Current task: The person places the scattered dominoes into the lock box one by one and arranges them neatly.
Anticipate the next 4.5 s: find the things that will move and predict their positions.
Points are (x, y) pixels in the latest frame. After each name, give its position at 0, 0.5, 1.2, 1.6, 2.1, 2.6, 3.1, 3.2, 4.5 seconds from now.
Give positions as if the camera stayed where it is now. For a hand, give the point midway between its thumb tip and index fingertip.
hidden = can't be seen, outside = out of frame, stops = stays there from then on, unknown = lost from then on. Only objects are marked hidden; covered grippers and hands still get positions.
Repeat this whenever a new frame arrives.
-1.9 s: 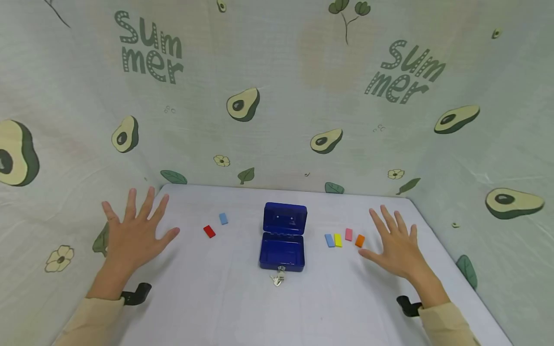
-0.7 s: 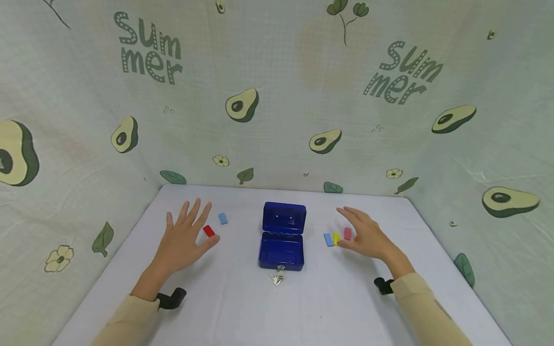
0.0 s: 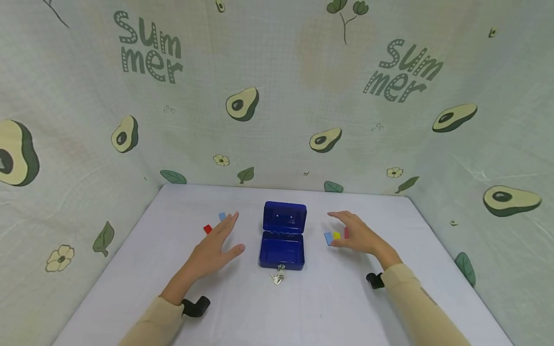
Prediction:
light blue domino: (329, 238) (329, 238) (329, 238) (329, 238) (329, 237) (329, 237) (329, 237) (328, 238) (312, 235)
left hand: (241, 232) (253, 237) (263, 243) (265, 244) stops
right hand: (333, 230) (329, 235) (329, 238) (331, 239) (330, 240) (330, 240) (330, 241) (330, 240) (313, 239)

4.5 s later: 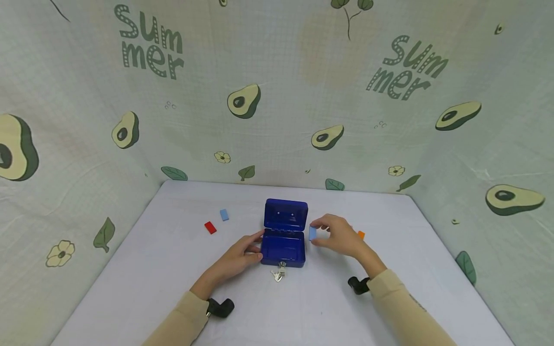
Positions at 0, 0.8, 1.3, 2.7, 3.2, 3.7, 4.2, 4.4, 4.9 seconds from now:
light blue domino: (313, 234) (295, 236) (286, 238) (273, 242) (271, 245) (269, 246) stops
right hand: (314, 237) (296, 240) (286, 242) (273, 245) (270, 248) stops

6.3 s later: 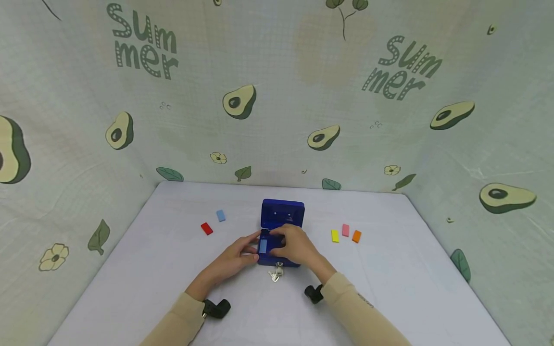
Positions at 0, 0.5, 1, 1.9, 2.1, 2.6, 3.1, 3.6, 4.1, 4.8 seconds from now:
yellow domino: (335, 236) (335, 236) (335, 236) (335, 236) (335, 236) (334, 235) (335, 236) (335, 236) (331, 235) (317, 231)
right hand: (271, 246) (294, 241) (324, 236) (336, 236) (336, 236) (336, 238) (337, 239) (338, 240) (334, 238) (318, 235)

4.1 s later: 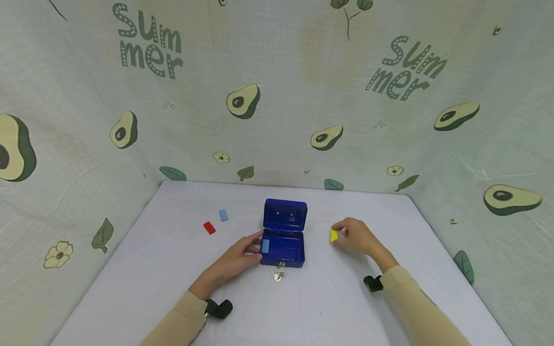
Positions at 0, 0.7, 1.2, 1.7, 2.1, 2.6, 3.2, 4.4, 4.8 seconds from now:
yellow domino: (334, 235) (320, 232) (308, 233) (297, 236) (290, 239) (283, 241) (279, 243) (275, 246) (274, 246)
right hand: (337, 239) (321, 235) (308, 237) (298, 240) (290, 243) (284, 246) (279, 247) (274, 249) (274, 250)

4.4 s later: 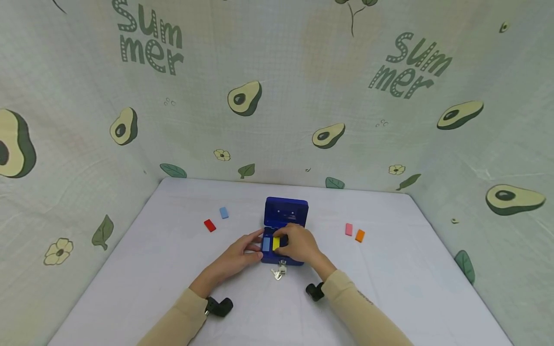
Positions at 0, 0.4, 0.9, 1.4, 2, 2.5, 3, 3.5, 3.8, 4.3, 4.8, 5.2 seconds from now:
right hand: (275, 247) (275, 248) (273, 248) (273, 249) (272, 248) (272, 248) (272, 248) (275, 245) (279, 243) (294, 239) (313, 233) (328, 231)

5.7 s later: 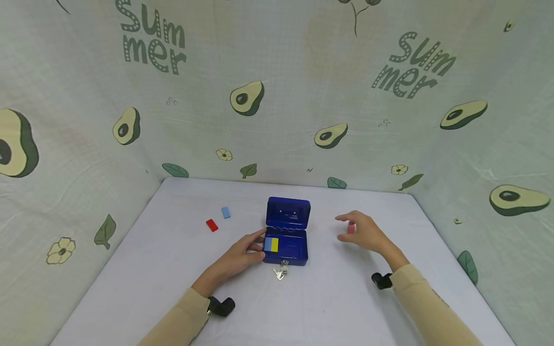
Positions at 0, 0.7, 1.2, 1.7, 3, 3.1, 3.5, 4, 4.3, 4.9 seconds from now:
pink domino: (351, 229) (351, 229) (351, 229) (351, 230) (348, 231) (347, 230) (343, 228) (335, 227) (329, 229) (315, 232)
right hand: (340, 230) (350, 229) (352, 231) (354, 233) (350, 232) (350, 231) (346, 229) (337, 229) (331, 230) (317, 235)

